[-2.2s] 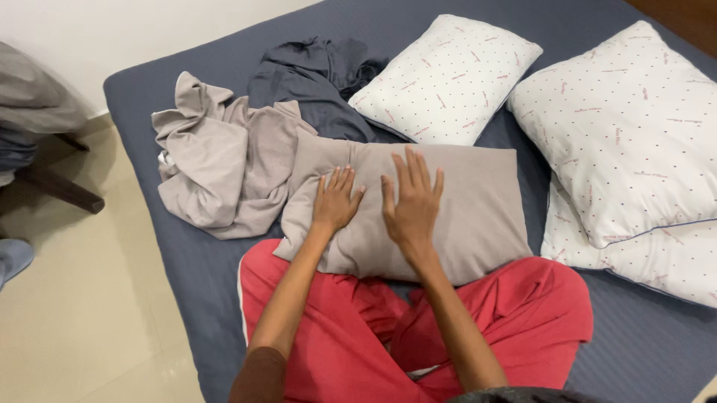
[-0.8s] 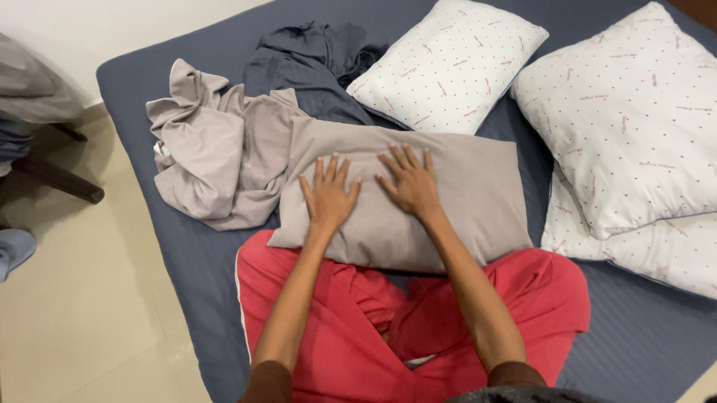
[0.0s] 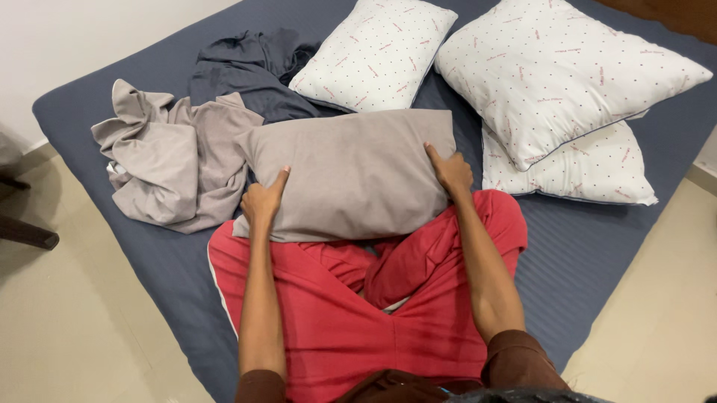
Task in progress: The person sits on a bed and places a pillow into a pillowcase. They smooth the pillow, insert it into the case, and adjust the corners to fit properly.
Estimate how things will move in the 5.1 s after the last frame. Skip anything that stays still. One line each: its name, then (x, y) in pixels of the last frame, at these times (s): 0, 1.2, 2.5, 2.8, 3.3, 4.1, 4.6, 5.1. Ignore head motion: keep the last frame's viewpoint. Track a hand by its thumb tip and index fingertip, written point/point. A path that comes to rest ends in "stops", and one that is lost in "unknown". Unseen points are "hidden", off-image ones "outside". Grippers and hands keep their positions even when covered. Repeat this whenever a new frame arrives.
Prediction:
pillow in taupe pillowcase: (350, 175) outside outside stops
small white dotted pillow: (375, 54) (375, 54) (335, 163) (339, 111) (356, 149) (371, 155) (366, 167) (368, 164)
left hand: (287, 171)/(261, 193) outside (289, 179)/(279, 152) (256, 118)/(227, 91) (269, 183)/(261, 187) (301, 139)/(296, 124) (309, 149)/(297, 129) (319, 158)/(305, 140)
right hand: (427, 146)/(454, 158) outside (315, 259)/(326, 274) (424, 130)/(454, 127) (462, 148)/(481, 131) (315, 168)/(308, 145) (394, 121)/(405, 110) (390, 149)/(428, 135)

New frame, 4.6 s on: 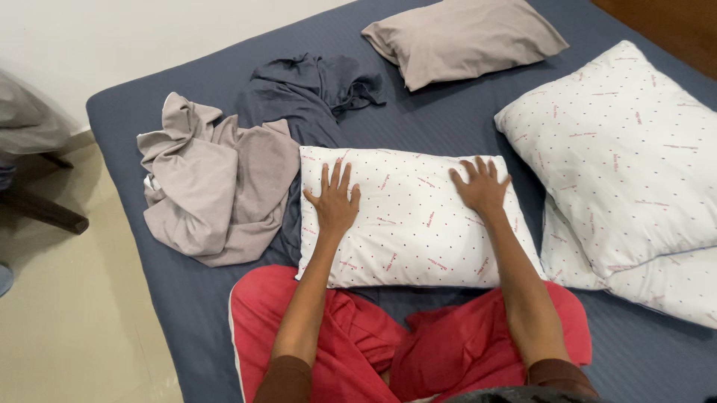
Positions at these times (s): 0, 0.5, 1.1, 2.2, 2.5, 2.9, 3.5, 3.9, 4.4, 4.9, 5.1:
small white dotted pillow: (414, 218) (418, 215) (421, 224) (418, 216) (419, 219) (421, 220) (404, 213) (415, 220) (430, 214) (429, 222) (433, 217)
left hand: (357, 188)/(349, 164) (366, 199)/(354, 176) (382, 148)/(368, 117) (371, 216)/(351, 188) (394, 199)/(374, 174) (436, 216)/(426, 191) (489, 141)/(497, 118) (413, 190)/(415, 172) (358, 161)/(357, 142) (330, 201)/(312, 183) (379, 220)/(354, 197)
right hand: (452, 173)/(465, 161) (445, 206)/(489, 196) (351, 250)/(355, 222) (367, 161)/(375, 136) (410, 206)/(418, 181) (482, 188)/(513, 173) (458, 209)/(500, 205) (408, 210)/(445, 190) (348, 233)/(366, 204) (341, 188)/(345, 164) (354, 149)/(358, 131)

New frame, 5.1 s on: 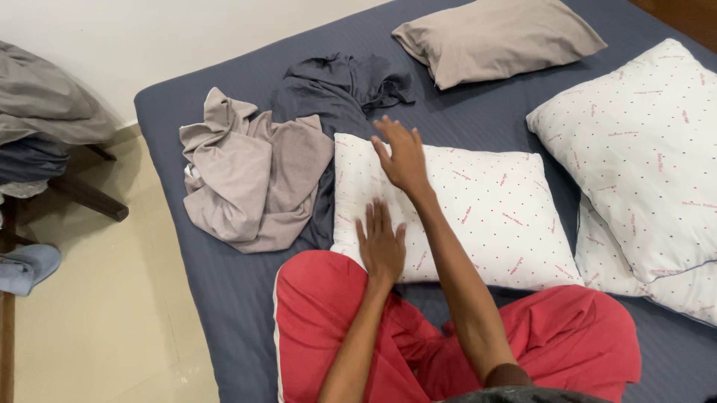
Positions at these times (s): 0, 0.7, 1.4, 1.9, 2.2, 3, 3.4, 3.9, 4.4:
small white dotted pillow: (450, 214) (445, 215) (429, 214) (393, 206) (392, 205) (415, 207) (417, 203) (406, 211) (403, 212)
left hand: (398, 215)/(374, 192) (449, 222)/(432, 195) (406, 253)/(446, 231) (421, 242)/(430, 221) (482, 251)/(481, 221) (371, 204)/(357, 181) (360, 192)/(342, 170) (346, 199)/(322, 181) (412, 228)/(393, 207)
right hand: (374, 147)/(378, 130) (439, 169)/(446, 148) (497, 182)/(524, 177) (474, 186)/(490, 185) (496, 161)/(514, 142) (405, 143)/(415, 135) (363, 142)/(377, 138) (353, 122)/(362, 101) (471, 146)/(476, 134)

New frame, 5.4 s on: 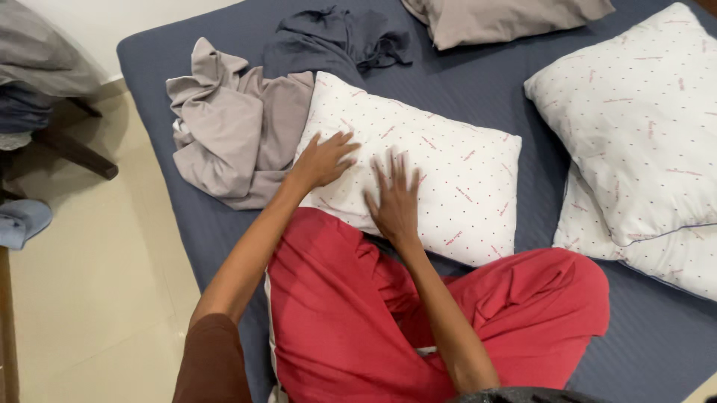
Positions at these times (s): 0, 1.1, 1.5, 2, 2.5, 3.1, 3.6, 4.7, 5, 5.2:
small white dotted pillow: (412, 170) (390, 164) (388, 172) (414, 147) (411, 147) (415, 153) (408, 156) (439, 159) (419, 161) (421, 162)
left hand: (353, 163)/(358, 143) (377, 89)/(363, 55) (372, 129)/(362, 101) (362, 155)/(338, 122) (390, 150)/(366, 119) (383, 109)/(365, 87) (348, 113)/(338, 92) (233, 99)/(277, 104) (280, 95)/(293, 113) (377, 140)/(382, 125)
right hand: (368, 184)/(386, 152) (430, 120)/(448, 99) (381, 237)/(403, 173) (397, 178)/(411, 127) (442, 129)/(476, 103) (424, 111)/(451, 77) (431, 105)/(439, 93) (630, 142)/(593, 145) (568, 157)/(573, 169) (461, 150)/(460, 139)

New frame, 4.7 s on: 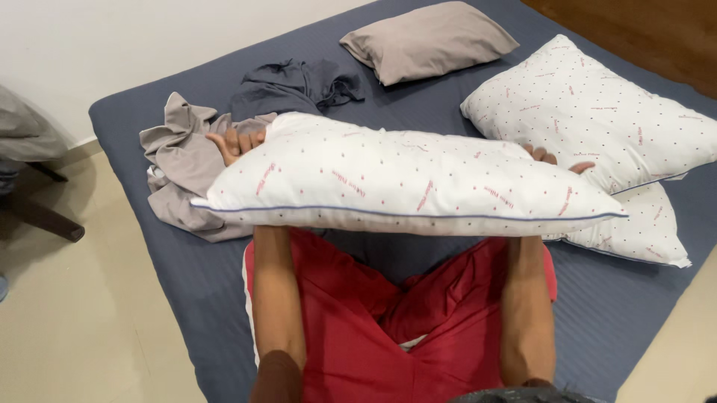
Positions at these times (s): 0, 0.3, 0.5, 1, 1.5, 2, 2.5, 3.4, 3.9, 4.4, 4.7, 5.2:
small white dotted pillow: (398, 177) (383, 182) (384, 183) (375, 191) (375, 185) (373, 199) (379, 191) (378, 192) (372, 205) (384, 196) (387, 192) (383, 189)
left hand: (216, 136)/(254, 139) (256, 133)/(268, 148) (344, 166)/(347, 154) (320, 178)/(307, 158) (371, 164)/(371, 145) (344, 141)/(330, 136) (338, 174)/(324, 156) (359, 149)/(356, 137) (329, 146)/(320, 147) (322, 186)/(305, 169) (321, 189)/(300, 177) (309, 182)/(295, 172)
right hand: (542, 147)/(518, 154) (501, 164)/(507, 174) (415, 168)/(414, 160) (432, 183)/(455, 173) (373, 162)/(377, 146) (445, 158)/(455, 157) (443, 188)/(467, 182) (361, 153)/(363, 141) (418, 151)/(428, 153) (439, 202)/(466, 193) (352, 217)/(362, 194) (292, 113)/(289, 87)

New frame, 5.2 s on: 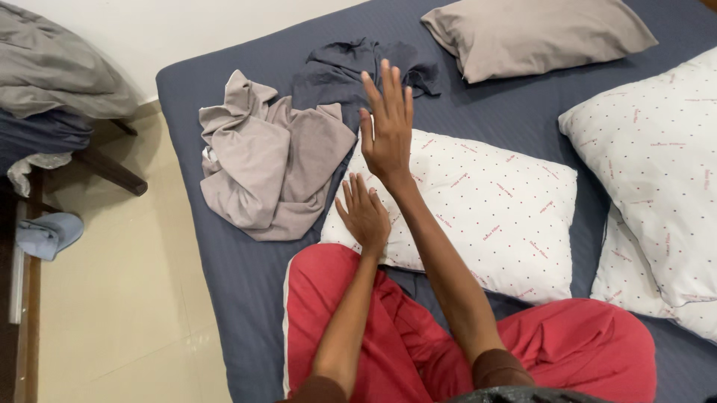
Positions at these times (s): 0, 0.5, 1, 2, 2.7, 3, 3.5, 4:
small white dotted pillow: (457, 213) (463, 206) (460, 219) (457, 209) (451, 215) (472, 261) (456, 246) (452, 252)
left hand: (371, 190)/(357, 174) (402, 198)/(387, 174) (468, 239)/(460, 207) (415, 178)/(405, 151) (381, 180)/(366, 202) (308, 174)/(331, 204) (421, 215)/(428, 197) (410, 209)/(391, 184)
right hand: (367, 115)/(369, 84) (387, 145)/(396, 133) (487, 177)/(509, 152) (516, 124)/(548, 105) (572, 203)/(560, 229) (675, 216)/(625, 225) (445, 225)/(445, 210) (469, 212)/(490, 198)

